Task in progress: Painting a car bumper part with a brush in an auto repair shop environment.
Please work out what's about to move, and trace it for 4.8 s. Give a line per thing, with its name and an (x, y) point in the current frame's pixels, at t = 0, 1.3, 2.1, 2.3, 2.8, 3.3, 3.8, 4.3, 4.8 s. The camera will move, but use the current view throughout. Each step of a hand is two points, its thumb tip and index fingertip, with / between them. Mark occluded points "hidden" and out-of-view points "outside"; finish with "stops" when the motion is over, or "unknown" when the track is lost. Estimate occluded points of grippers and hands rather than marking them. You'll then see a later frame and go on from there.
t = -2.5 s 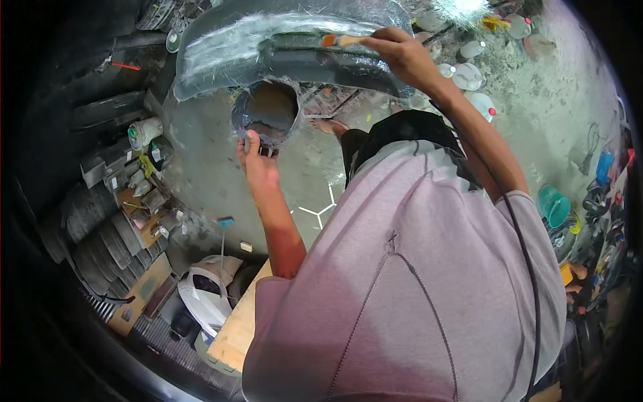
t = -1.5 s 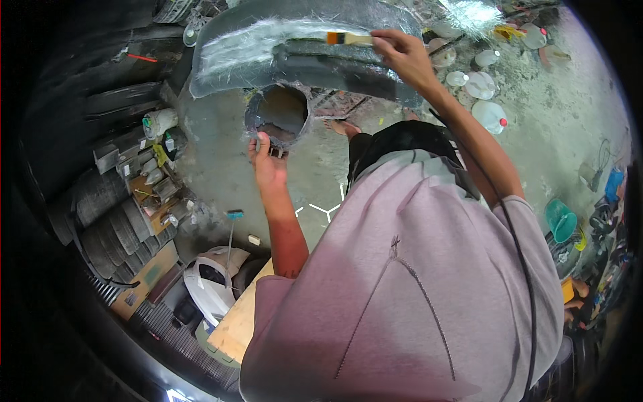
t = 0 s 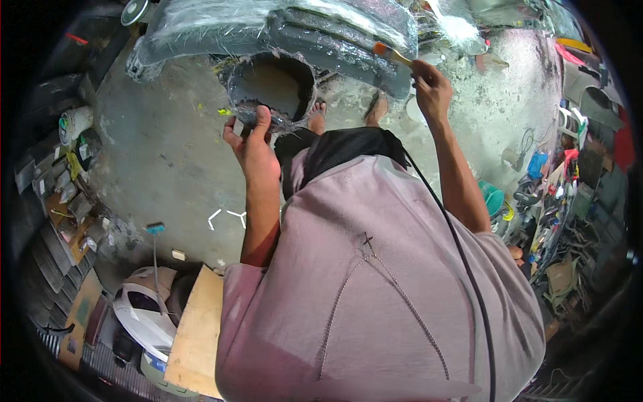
orange-bristled paintbrush: (394, 55) (364, 41) (378, 54) (374, 40) (366, 41) (365, 44) (388, 52) (374, 61) (368, 53)
left hand: (263, 108)/(234, 115) (263, 103)/(234, 109) (264, 104)/(234, 111) (264, 104)/(232, 112) (263, 103)/(232, 112) (261, 103)/(231, 111) (259, 99)/(229, 108) (260, 97)/(229, 105) (258, 97)/(229, 102)
right hand: (414, 73)/(411, 62) (389, 55)/(387, 45) (397, 70)/(396, 63) (399, 62)/(399, 51) (389, 46)/(385, 46) (388, 57)/(387, 49) (409, 76)/(408, 63) (398, 80)/(391, 71) (400, 67)/(394, 59)

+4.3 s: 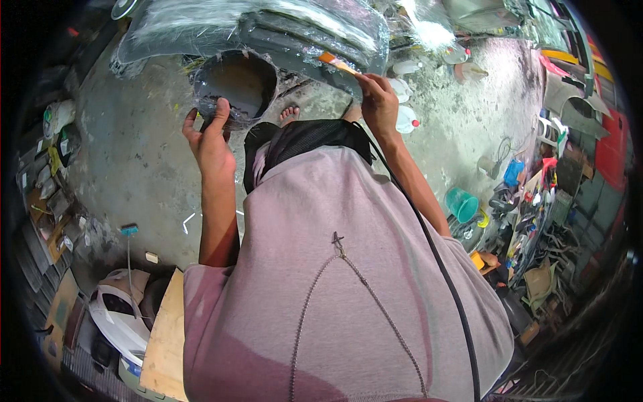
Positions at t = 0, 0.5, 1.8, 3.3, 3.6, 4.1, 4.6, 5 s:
orange-bristled paintbrush: (342, 65) (336, 57) (362, 65) (385, 57) (392, 60) (272, 63) (318, 10) (304, 16)
dark plastic resin container: (234, 87) (234, 86) (233, 87) (206, 107) (224, 100) (234, 88) stops
left hand: (223, 100)/(197, 107) (222, 100)/(196, 105) (221, 100)/(195, 108) (189, 130)/(174, 128) (208, 120)/(187, 124) (226, 101)/(198, 108) stops
right hand: (365, 84)/(358, 75) (367, 71)/(360, 63) (381, 75)/(379, 71) (402, 76)/(396, 66) (411, 82)/(409, 67) (297, 54)/(293, 52) (338, 12)/(339, 10) (323, 23)/(326, 14)

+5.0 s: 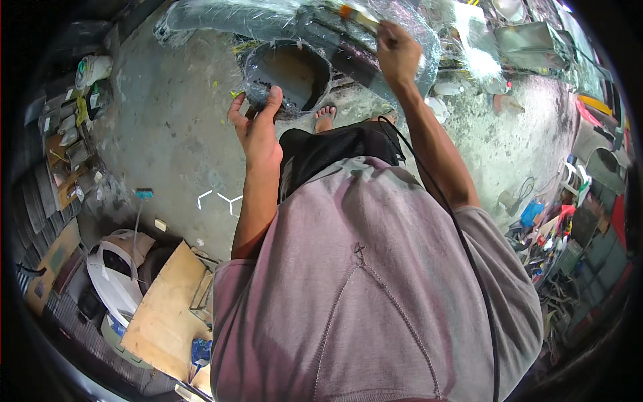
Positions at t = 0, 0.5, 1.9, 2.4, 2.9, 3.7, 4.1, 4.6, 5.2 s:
orange-bristled paintbrush: (362, 20) (401, 11) outside (355, 4) (359, 12) (323, 64) (349, 18) (368, 23) (359, 13)
right hand: (379, 31)/(383, 23) (417, 22)/(412, 17) (376, 3)/(372, 4) (379, 2)/(379, 3) outside/(387, 0) (344, 59)/(340, 54) (378, 28)/(372, 24) (387, 31)/(388, 29) (382, 27)/(382, 22)

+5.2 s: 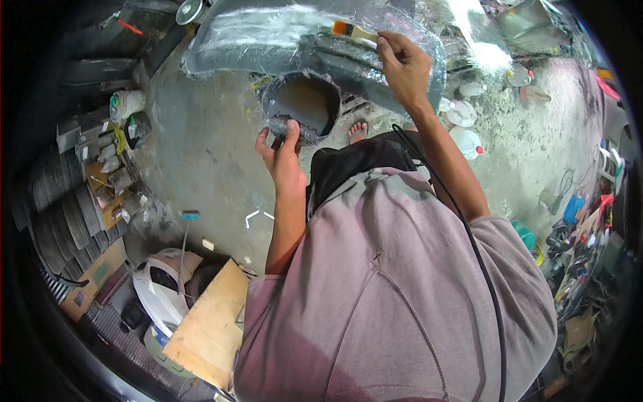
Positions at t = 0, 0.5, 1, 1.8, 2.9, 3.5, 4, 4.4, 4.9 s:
orange-bristled paintbrush: (358, 33) (334, 84) (387, 50) (331, 89) (324, 105) (420, 67) (346, 92) (351, 76) (398, 36)
right hand: (382, 43)/(382, 37) (363, 80)/(358, 77) (408, 58)/(409, 54) (361, 87)/(355, 83) (348, 108)/(340, 101) (440, 78)/(437, 74) (388, 98)/(379, 88) (384, 77)/(377, 74) (421, 48)/(414, 39)

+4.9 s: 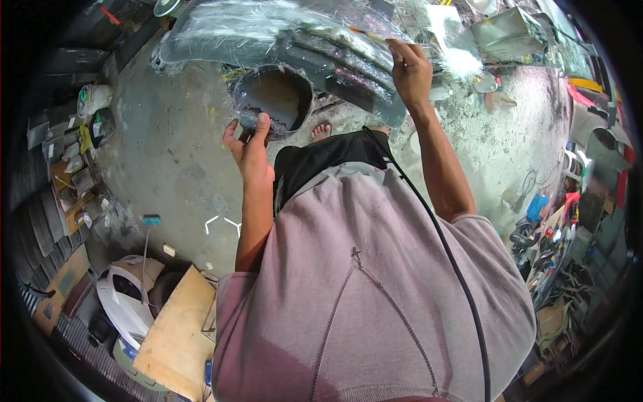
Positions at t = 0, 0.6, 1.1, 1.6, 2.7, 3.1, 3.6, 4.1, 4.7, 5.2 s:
orange-bristled paintbrush: (373, 36) (382, 80) (388, 84) (375, 90) (425, 103) (418, 88) (406, 74) (412, 79) (300, 85) (317, 38)
dark plastic resin container: (272, 100) (274, 102) (275, 103) (275, 103) (269, 104) (261, 105) (250, 111) (256, 106) (264, 104) (262, 105)
left hand: (263, 117)/(237, 120) (266, 117)/(240, 120) (270, 118)/(243, 120) (268, 119)/(241, 120) (261, 121)/(236, 122) (251, 122)/(226, 125) (239, 125)/(216, 125) (243, 122)/(220, 121) (254, 121)/(229, 126) (251, 122)/(227, 126)
right hand: (393, 49)/(388, 40) (398, 75)/(398, 74) (406, 95)/(405, 86) (394, 98)/(392, 96) (439, 113)/(438, 108) (431, 107)/(431, 93) (428, 90)/(426, 85) (433, 89)/(429, 86) (316, 85)/(305, 78) (342, 43)/(336, 40)

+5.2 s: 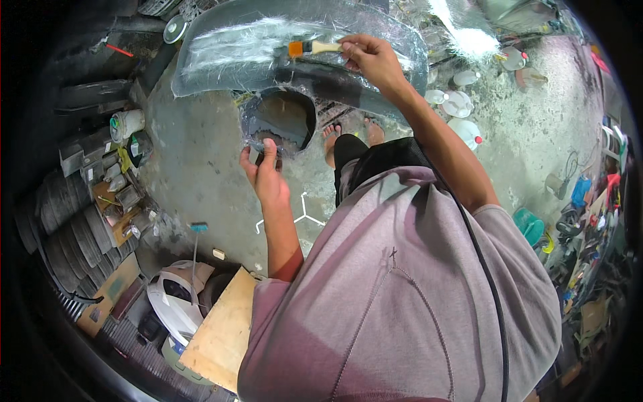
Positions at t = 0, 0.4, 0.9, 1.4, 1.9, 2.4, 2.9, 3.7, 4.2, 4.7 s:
orange-bristled paintbrush: (316, 47) (316, 25) (312, 33) (321, 36) (350, 37) (379, 47) (391, 48) (353, 61) (412, 66) (399, 66)
right hand: (343, 47)/(337, 45) (341, 38)/(329, 29) (336, 42)/(326, 35) (350, 50)/(341, 42) (377, 50)/(367, 42) (404, 58)/(396, 48) (415, 63)/(404, 54) (377, 83)/(367, 69) (435, 81)/(432, 74) (420, 71)/(419, 69)

